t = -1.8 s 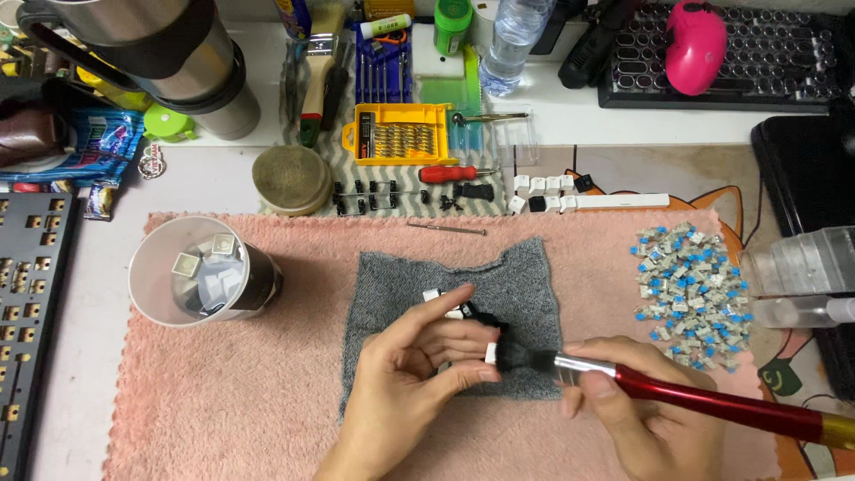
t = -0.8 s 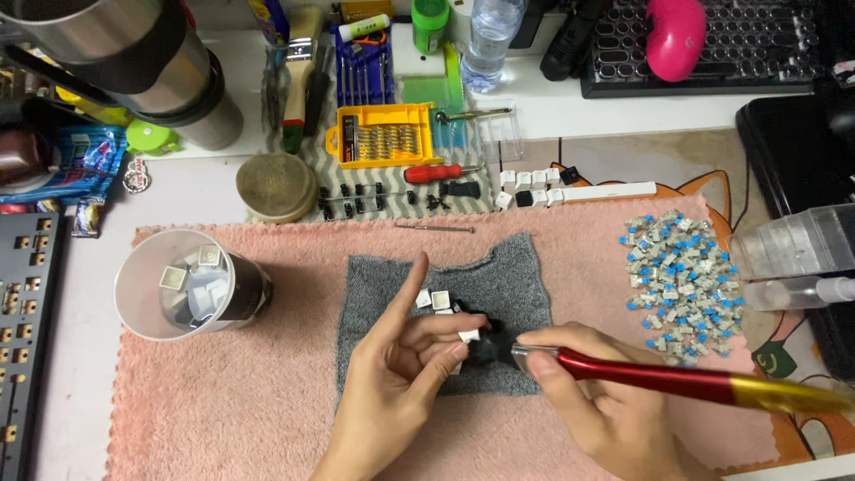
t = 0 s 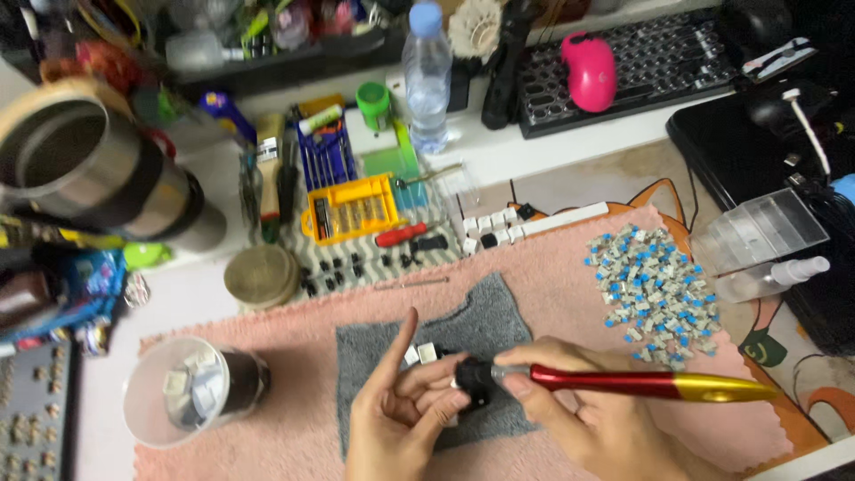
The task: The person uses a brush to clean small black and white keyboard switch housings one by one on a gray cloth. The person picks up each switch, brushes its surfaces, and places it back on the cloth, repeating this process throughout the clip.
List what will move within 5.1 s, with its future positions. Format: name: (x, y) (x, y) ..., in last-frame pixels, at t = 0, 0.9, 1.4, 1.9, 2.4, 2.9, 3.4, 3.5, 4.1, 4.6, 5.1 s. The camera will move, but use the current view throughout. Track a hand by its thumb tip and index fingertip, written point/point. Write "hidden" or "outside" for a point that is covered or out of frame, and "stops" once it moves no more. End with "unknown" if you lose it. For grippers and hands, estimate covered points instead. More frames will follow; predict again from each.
red and gold handled paintbrush: (601, 382) (589, 373) (627, 344) (646, 369) (651, 405) (703, 351) (558, 315) (558, 310) (572, 164) (610, 186) (627, 292)
white keycap: (457, 383) (467, 372) (473, 365) (479, 342) (494, 351) (504, 347) (508, 343) (515, 343) (533, 262) (546, 206) (546, 206)
left hand: (465, 396)/(412, 314) (471, 380)/(478, 307) (483, 373)/(463, 325) (484, 355)/(481, 335) (502, 364)/(494, 347) (507, 363)/(496, 335) (492, 364)/(489, 309) (496, 365)/(494, 313) (378, 393)/(376, 354) (408, 373)/(415, 332) (417, 393)/(419, 361)
right hand: (516, 384)/(499, 363) (515, 380)/(505, 373) (552, 352)/(525, 341) (571, 362)/(544, 345) (564, 376)/(549, 352) (613, 340)/(586, 331) (517, 361)/(565, 377) (513, 356)/(562, 379) (550, 200)/(553, 190) (581, 190)/(571, 212) (605, 291)/(562, 302)

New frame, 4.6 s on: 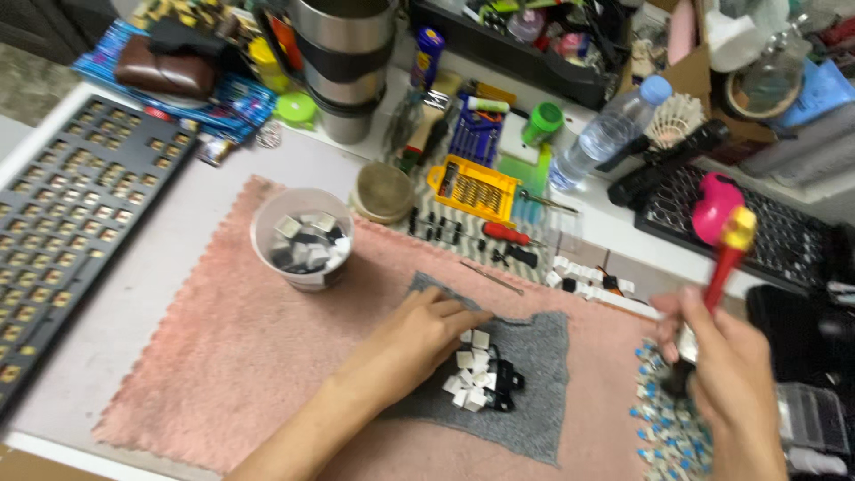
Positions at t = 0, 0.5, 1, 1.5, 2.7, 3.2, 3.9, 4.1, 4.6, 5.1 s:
red and gold handled paintbrush: (709, 302) (690, 389) outside outside outside outside outside outside outside outside
white keycap: hidden (490, 347) (547, 425) (566, 409) (628, 372) (611, 360) (630, 376) (630, 379) (647, 382) (651, 382)
left hand: (465, 342)/(490, 314) (490, 359)/(500, 336) (544, 445)/(550, 422) (562, 423)/(564, 418) (624, 382)/(626, 382) (610, 373)/(615, 359) (623, 377)/(630, 365) (625, 383)/(637, 373) (639, 391)/(653, 375) (644, 389)/(665, 374)
right hand: (685, 291)/(657, 303) (676, 378)/(619, 367) outside/(620, 475) (654, 467)/(650, 446) (687, 411)/(681, 396) (699, 412)/(693, 393) (749, 442)/(733, 428) (729, 432)/(709, 416) (745, 428)/(728, 412) (728, 425)/(727, 414)

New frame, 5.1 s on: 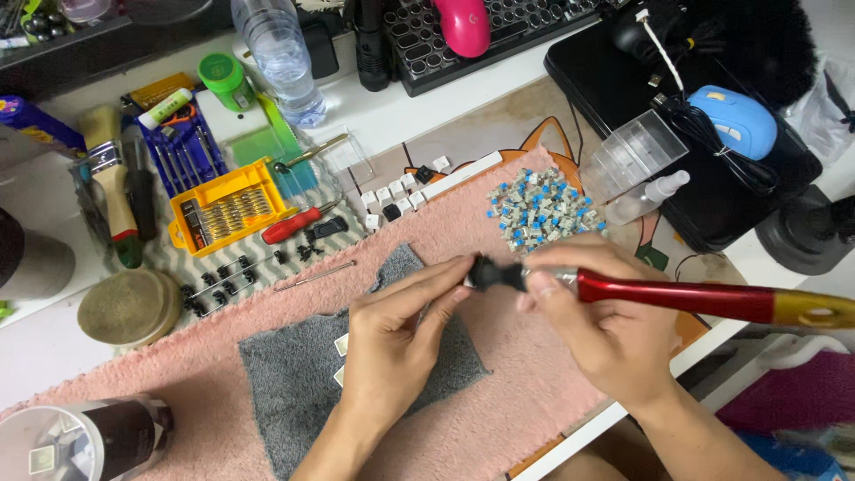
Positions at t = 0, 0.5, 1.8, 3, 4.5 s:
red and gold handled paintbrush: (655, 294) (664, 275) (481, 173) (586, 215) (623, 337)
white keycap: (469, 281) (471, 277) (452, 203) (459, 156) (459, 156)
white keycap: hidden hidden hidden (384, 309) (455, 289)
left hand: (467, 293)/(474, 263) (468, 293)/(474, 259) (432, 275)/(416, 220) (407, 318)/(369, 314) (461, 310)/(461, 278)
right hand: (536, 276)/(532, 263) (548, 261)/(533, 251) (450, 203)/(456, 209) (562, 214)/(511, 241) (499, 304)/(496, 275)

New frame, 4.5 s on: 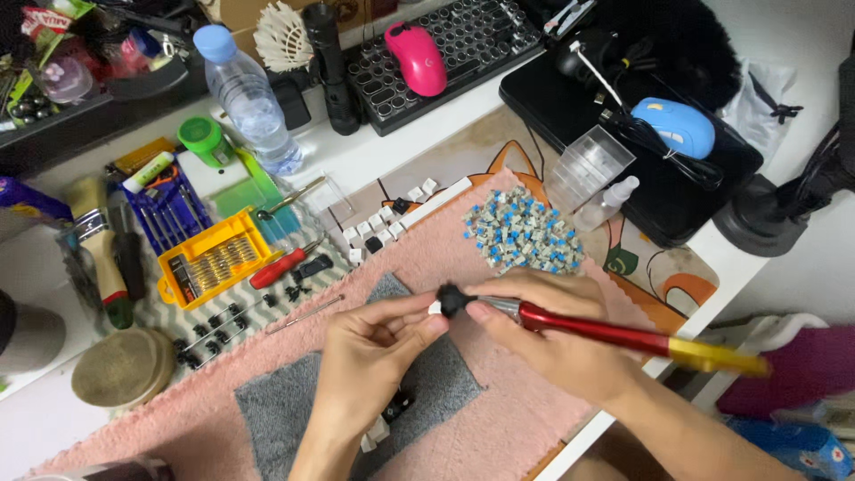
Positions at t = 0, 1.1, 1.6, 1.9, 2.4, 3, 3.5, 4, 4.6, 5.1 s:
red and gold handled paintbrush: (588, 330) (583, 287) (576, 290) (558, 290) (565, 238) (577, 263) (577, 306) (612, 354) (494, 283) (447, 141)
white keycap: (436, 309) (442, 318) (437, 320) (439, 318) (444, 313) (447, 319) (442, 321) (437, 302) (447, 298) (455, 163)
left hand: (444, 328)/(440, 297) (448, 335)/(425, 260) (436, 335)/(430, 261) (438, 335)/(435, 263) (446, 329)/(439, 283) (447, 332)/(441, 286) (455, 339)/(448, 309) (444, 323)/(431, 301) (438, 316)/(428, 268) (328, 362)/(339, 354)
right hand: (474, 315)/(468, 288) (471, 302)/(466, 296) (470, 304)/(466, 303) (459, 308)/(464, 318) (493, 252)/(488, 288) (503, 277)/(499, 282) (491, 308)/(492, 305) (508, 325)/(499, 310) (447, 305)/(451, 292) (451, 171)/(448, 160)

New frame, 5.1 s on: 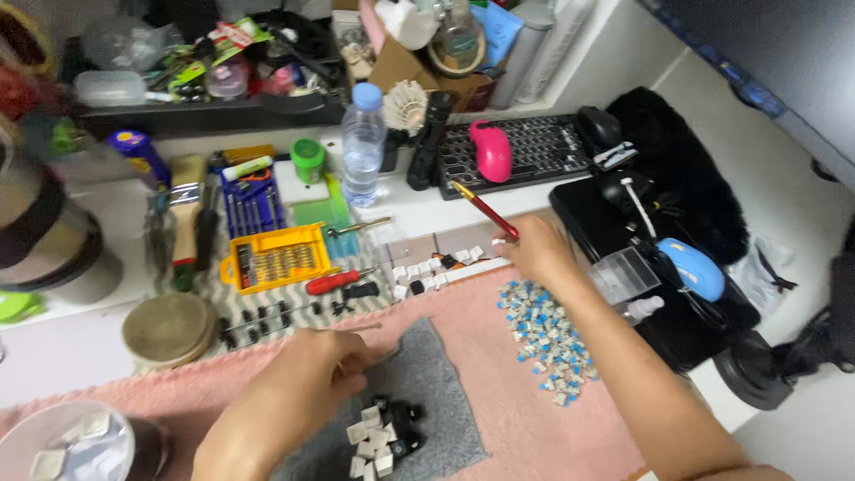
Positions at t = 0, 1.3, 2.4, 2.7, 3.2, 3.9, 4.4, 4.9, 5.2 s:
red and gold handled paintbrush: (501, 223) (455, 242) (585, 323) (618, 382) (618, 387) (606, 377) (588, 384) (594, 400) (609, 416)
white keycap: (500, 243) hidden (481, 257) stops
black keycap: hidden hidden (410, 369) (450, 346) (469, 344) (480, 344) (465, 333) (469, 338) (469, 339)
left hand: (356, 385)/(367, 380) (392, 398)/(397, 398) (404, 373)/(424, 361) (448, 370)/(457, 341) (459, 360)/(461, 339) (470, 358)/(475, 337) (459, 347)/(459, 327) (461, 352)/(464, 330) (461, 359)/(458, 334)
right hand: (497, 248)/(496, 239) (450, 250)/(437, 244) (577, 310)/(515, 336) (535, 379)/(547, 361) (538, 366)/(520, 355) (533, 358)/(522, 345) (531, 361)/(517, 358) (525, 369)/(520, 351) (527, 378)/(518, 360)

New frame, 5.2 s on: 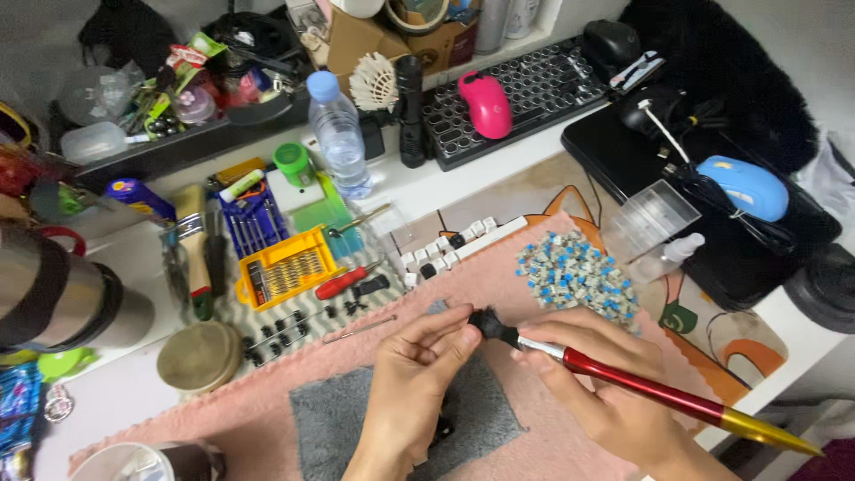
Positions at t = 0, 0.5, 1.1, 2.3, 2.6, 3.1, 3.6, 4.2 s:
red and gold handled paintbrush: (631, 382) (620, 354) (615, 328) (585, 369) (589, 367) (588, 342) (598, 356) (598, 404)
black keycap: (476, 318) (475, 319) (423, 324) stops
white keycap: hidden hidden hidden (441, 392) (450, 397) (449, 376) stops
left hand: (475, 338)/(469, 312) (475, 339)/(468, 313) (435, 336)/(436, 315) (447, 405)/(448, 383) (452, 407)/(451, 392) (447, 391)/(449, 359) (460, 404)/(441, 357) (460, 393)/(441, 391)
right hand: (536, 354)/(525, 335) (530, 344)/(517, 320) (553, 321)/(545, 310) (502, 384)/(490, 381) (503, 370)/(493, 362) (515, 363)/(501, 362) (535, 359)/(519, 355) (523, 391)/(510, 378)

